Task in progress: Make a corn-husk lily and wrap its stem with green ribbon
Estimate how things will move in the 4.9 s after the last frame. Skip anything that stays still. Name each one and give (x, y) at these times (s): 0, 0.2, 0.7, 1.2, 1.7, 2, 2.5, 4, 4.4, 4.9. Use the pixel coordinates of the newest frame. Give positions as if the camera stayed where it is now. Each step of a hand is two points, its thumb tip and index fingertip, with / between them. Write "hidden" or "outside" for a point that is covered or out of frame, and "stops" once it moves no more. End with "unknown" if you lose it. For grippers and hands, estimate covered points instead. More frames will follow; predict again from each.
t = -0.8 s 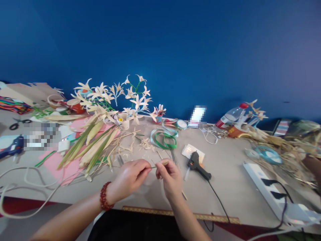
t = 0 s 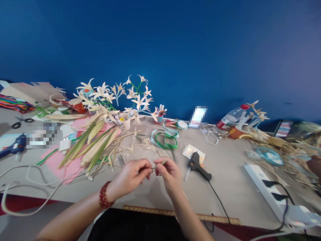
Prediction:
thin stem wrapped in green husk: (153, 169) (153, 170) (154, 167) (154, 165) (155, 167) (155, 168) (156, 165) (155, 164) (152, 162) (152, 164)
left hand: (151, 169)/(150, 175) (153, 171)/(150, 177) (151, 169)/(151, 175) (150, 166)/(151, 172) (151, 168)/(151, 176) (151, 169)/(151, 175) (151, 169)/(153, 167) (149, 170)/(149, 169) (144, 168)/(153, 167) (149, 167)/(153, 165)
right hand: (157, 164)/(156, 166) (155, 167)/(155, 171) (159, 162)/(162, 169) (163, 159)/(166, 168) (164, 161)/(164, 162) (162, 164)/(165, 168) (164, 159)/(167, 166) (163, 165)/(158, 162) (157, 165)/(153, 173) (153, 166)/(152, 176)

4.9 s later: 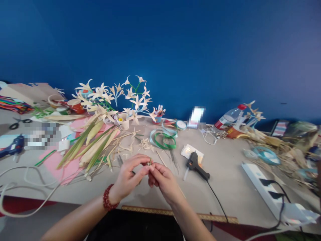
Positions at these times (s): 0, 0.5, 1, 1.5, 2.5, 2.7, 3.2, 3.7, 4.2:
left hand: (147, 166)/(151, 164) (145, 163)/(147, 167) (147, 164)/(147, 167) (148, 165)/(150, 168) (151, 163)/(149, 166) (151, 165)/(149, 166) (150, 170)/(149, 171) (150, 168)/(152, 166) (147, 168)/(152, 167)
right hand: (151, 166)/(150, 176) (151, 173)/(150, 177) (155, 164)/(156, 163) (155, 167)/(151, 170) (156, 169)/(154, 165) (156, 169)/(153, 165) (155, 170)/(153, 170) (157, 168)/(156, 169) (174, 156)/(173, 158)

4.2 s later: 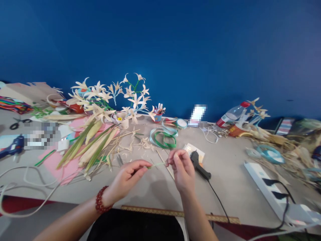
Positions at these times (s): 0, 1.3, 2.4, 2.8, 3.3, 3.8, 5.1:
thin stem wrapped in green husk: (153, 166) (155, 168) (152, 173) (152, 178) (151, 174) (150, 176) (152, 174)
left hand: (146, 168)/(151, 167) (153, 168)/(154, 174) (149, 172)/(147, 178) (149, 177)/(146, 183) (146, 175)/(142, 181) (148, 173)/(141, 181) (149, 174)/(149, 180)
right hand: (174, 156)/(173, 158) (159, 166)/(157, 169) (151, 175)/(154, 173) (155, 179)/(156, 178) (157, 181)/(150, 167) (153, 172)/(152, 180) (155, 177)/(152, 187)

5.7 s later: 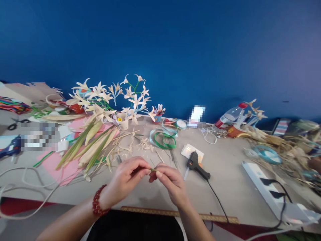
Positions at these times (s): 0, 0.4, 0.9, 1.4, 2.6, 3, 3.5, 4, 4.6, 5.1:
thin stem wrapped in green husk: (152, 170) (153, 170) (152, 171) (149, 174) (141, 152) stops
left hand: (148, 170)/(150, 171) (150, 171)/(154, 175) (150, 171)/(150, 174) (148, 173)/(149, 178) (141, 152)/(143, 154) (141, 151)/(140, 152) (141, 152)/(140, 154) (140, 151)/(139, 153) (139, 151)/(139, 151) (140, 151)/(142, 151)
right hand: (157, 172)/(151, 181) (158, 171)/(152, 181) (156, 172)/(152, 183) (147, 176)/(144, 190) (149, 161)/(149, 154) (159, 162)/(159, 161) (157, 160)/(156, 160) (156, 163)/(154, 163) (148, 156)/(147, 158) (148, 157)/(148, 158)

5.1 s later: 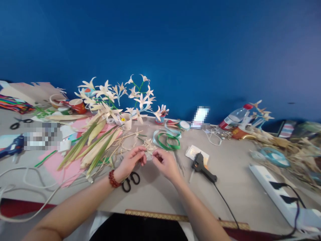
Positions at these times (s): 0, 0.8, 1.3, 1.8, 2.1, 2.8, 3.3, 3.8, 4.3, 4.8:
thin stem wrapped in green husk: (145, 153) (148, 157) (149, 159) (150, 160) (151, 160) (146, 156) (146, 157) (149, 156) (152, 165) (152, 165)
narrow pale husk strip: (150, 154) (151, 165) hidden hidden hidden hidden hidden hidden hidden hidden
left hand: (145, 152)/(146, 151) (146, 157)/(146, 157) (147, 158)/(147, 157) (148, 159)/(152, 159) (148, 160)/(154, 159) (146, 155)/(152, 157) (146, 155)/(151, 154) (149, 158)/(152, 165) (152, 166)/(153, 176) (151, 167)/(154, 175)
right hand: (153, 158)/(152, 159) (148, 162)/(148, 166) (149, 164)/(147, 165) (149, 165)/(148, 167) (149, 166)/(149, 169) (147, 164)/(145, 161) (147, 164)/(147, 167) (154, 158)/(152, 155) (154, 167)/(152, 164) (155, 166)/(154, 166)

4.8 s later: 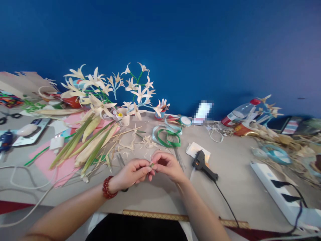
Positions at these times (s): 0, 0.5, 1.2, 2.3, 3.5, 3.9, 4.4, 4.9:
thin stem wrapped in green husk: (151, 165) (150, 159) (150, 165) (151, 157) (160, 157) (162, 158) (163, 160) (164, 162)
black hot glue gun: (202, 164) (202, 164) (202, 164) (202, 164) (205, 162) (224, 159) (210, 160) (228, 157)
small white printed card: (198, 151) (198, 151) (198, 151) (198, 151) (198, 151) (206, 148) stops
left hand: (150, 167)/(153, 175) (148, 162)/(149, 165) (150, 166)/(148, 172) (149, 159)/(151, 163) (161, 158)/(159, 163) (162, 160)/(161, 165) (165, 162)/(162, 168) (166, 163)/(164, 169)
right hand: (154, 167)/(153, 166) (152, 160)/(153, 161) (151, 167)/(153, 165) (153, 156)/(156, 158) (209, 170)/(205, 162) (225, 163)/(216, 160) (214, 168)/(211, 162) (231, 161)/(219, 158)

